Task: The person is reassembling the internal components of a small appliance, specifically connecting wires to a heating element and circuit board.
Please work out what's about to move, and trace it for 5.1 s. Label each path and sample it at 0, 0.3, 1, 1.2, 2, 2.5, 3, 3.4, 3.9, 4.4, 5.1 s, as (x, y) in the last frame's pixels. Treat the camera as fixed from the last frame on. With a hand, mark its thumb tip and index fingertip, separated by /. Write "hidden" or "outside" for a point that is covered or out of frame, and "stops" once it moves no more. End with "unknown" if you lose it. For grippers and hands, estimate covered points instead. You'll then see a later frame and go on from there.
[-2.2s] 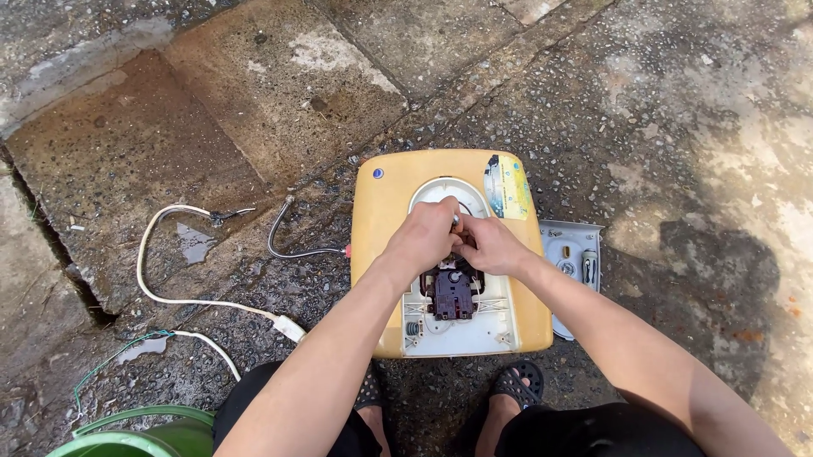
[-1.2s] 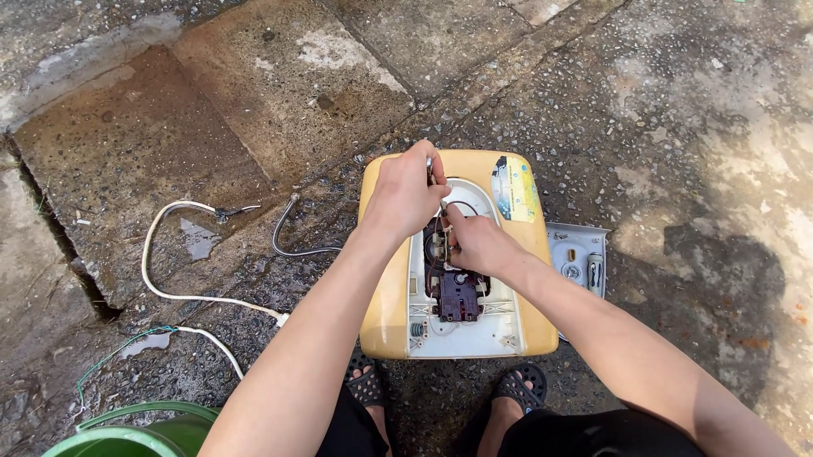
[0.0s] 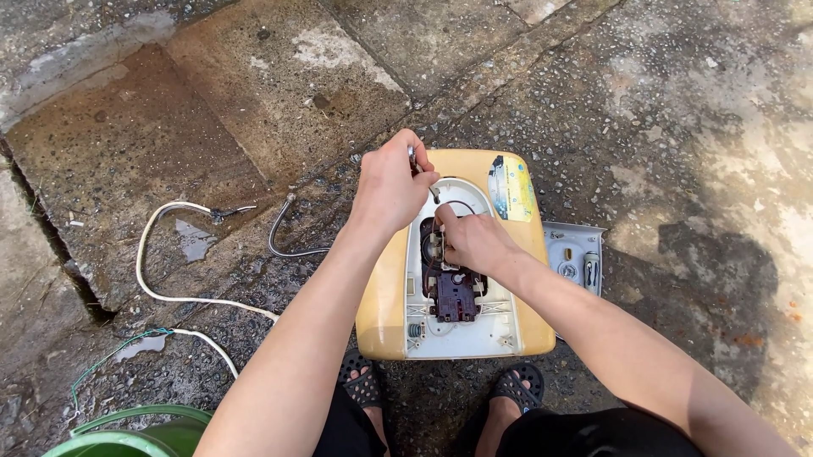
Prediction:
thin metal tool: (420, 173) (425, 171) hidden hidden hidden hidden (453, 194) (459, 203) (468, 209) (465, 203) hidden
left hand: (430, 179)/(423, 169) (433, 178)/(425, 167) (429, 220)/(423, 215) (429, 233)/(425, 229) (426, 245)/(430, 237) (443, 234)/(432, 222) (461, 214)/(452, 203) (462, 222)/(453, 214) (464, 231)/(463, 224) (459, 224)/(460, 213) (464, 225)/(463, 220)
right hand: (456, 248)/(450, 228) (456, 250)/(449, 229) (471, 238)/(468, 235) (470, 235)/(468, 234) (472, 238)/(473, 234) (470, 233)/(468, 222) (457, 241)/(447, 227) (458, 241)/(456, 239) (463, 243)/(468, 240) stops

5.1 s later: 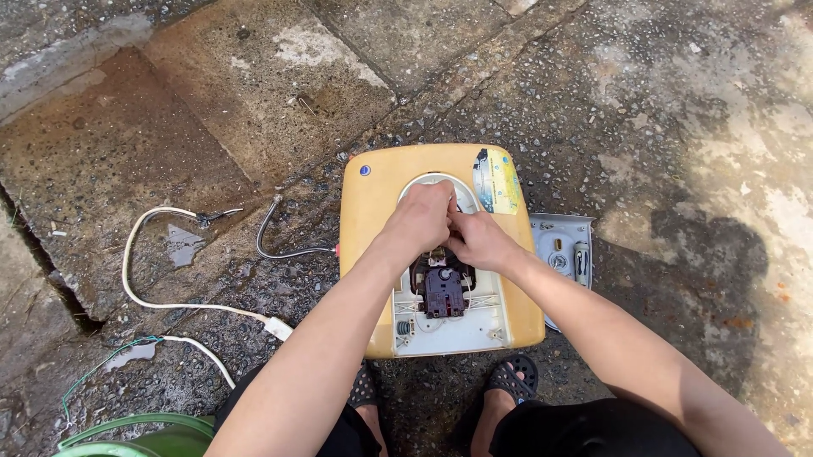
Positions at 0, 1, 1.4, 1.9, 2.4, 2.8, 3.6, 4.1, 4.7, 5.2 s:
left hand: (448, 222)/(447, 217) (450, 222)/(447, 210) (445, 218)/(440, 203) (447, 223)/(446, 211) (438, 212)/(437, 200) (444, 222)/(444, 205) (439, 215)/(444, 204) (439, 216)/(438, 205) (444, 224)/(447, 216) (434, 217)/(439, 208)

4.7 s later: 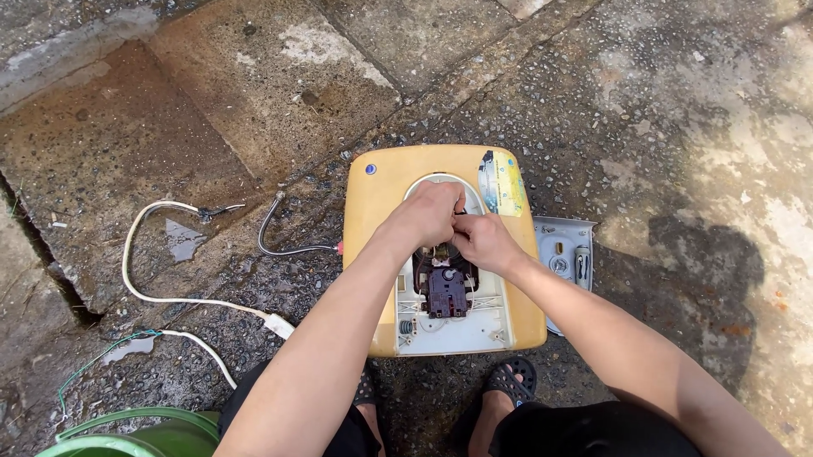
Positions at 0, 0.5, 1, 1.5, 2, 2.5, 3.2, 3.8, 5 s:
left hand: (450, 226)/(453, 217) (440, 218)/(445, 210) (447, 219)/(449, 210) (454, 217)/(448, 210) (452, 213)/(442, 203) (455, 222)/(462, 219) (413, 241)/(414, 234) (405, 227)/(407, 224) (420, 289)/(419, 255)
right hand: (449, 232)/(455, 239) (448, 234)/(447, 238) (450, 236)/(454, 241) (457, 228)/(466, 235) (453, 232)/(461, 235) (452, 231)/(461, 241) (460, 243)/(466, 190) (458, 248)/(464, 197) (462, 240)/(463, 202)

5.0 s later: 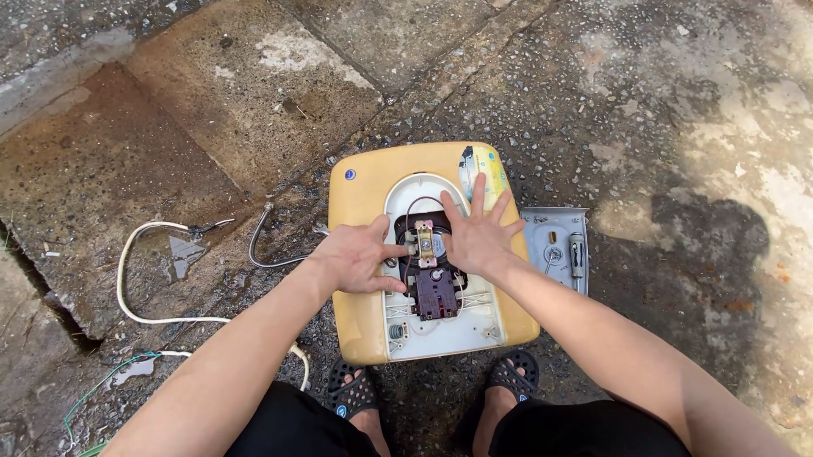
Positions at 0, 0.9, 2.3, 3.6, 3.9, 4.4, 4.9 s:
yellow water heater: (431, 253) (430, 252) (413, 186) (412, 199) (414, 199) (414, 197) (420, 187)
left hand: (408, 289)/(406, 255) (405, 310)/(400, 272) (382, 248)/(337, 186) (395, 294)/(341, 237) (378, 291)/(337, 227) (381, 290)/(338, 226) (390, 290)/(343, 217)
right hand: (448, 237)/(447, 198) (447, 325)/(443, 273) (445, 287)/(450, 219) (425, 269)/(408, 233) (419, 265)/(405, 234) (415, 270)/(401, 232) (564, 267)/(560, 261)

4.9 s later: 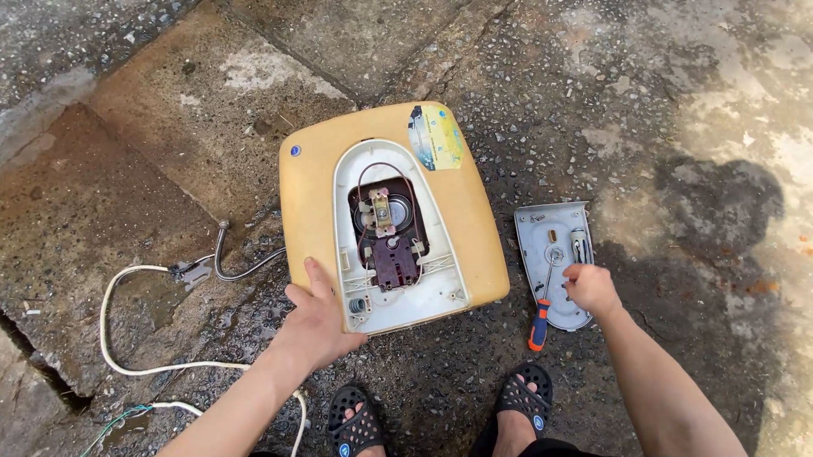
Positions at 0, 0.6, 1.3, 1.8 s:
orange and blue screwdriver: (541, 314) (547, 316) (559, 332) (559, 332)
left hand: (367, 340)/(309, 265) (364, 342)/(305, 262) (364, 352)/(309, 273) (372, 319)/(346, 278)
right hand: (567, 277)/(561, 269) (554, 293)/(553, 279) (563, 274)/(569, 278) (570, 271)/(568, 264)

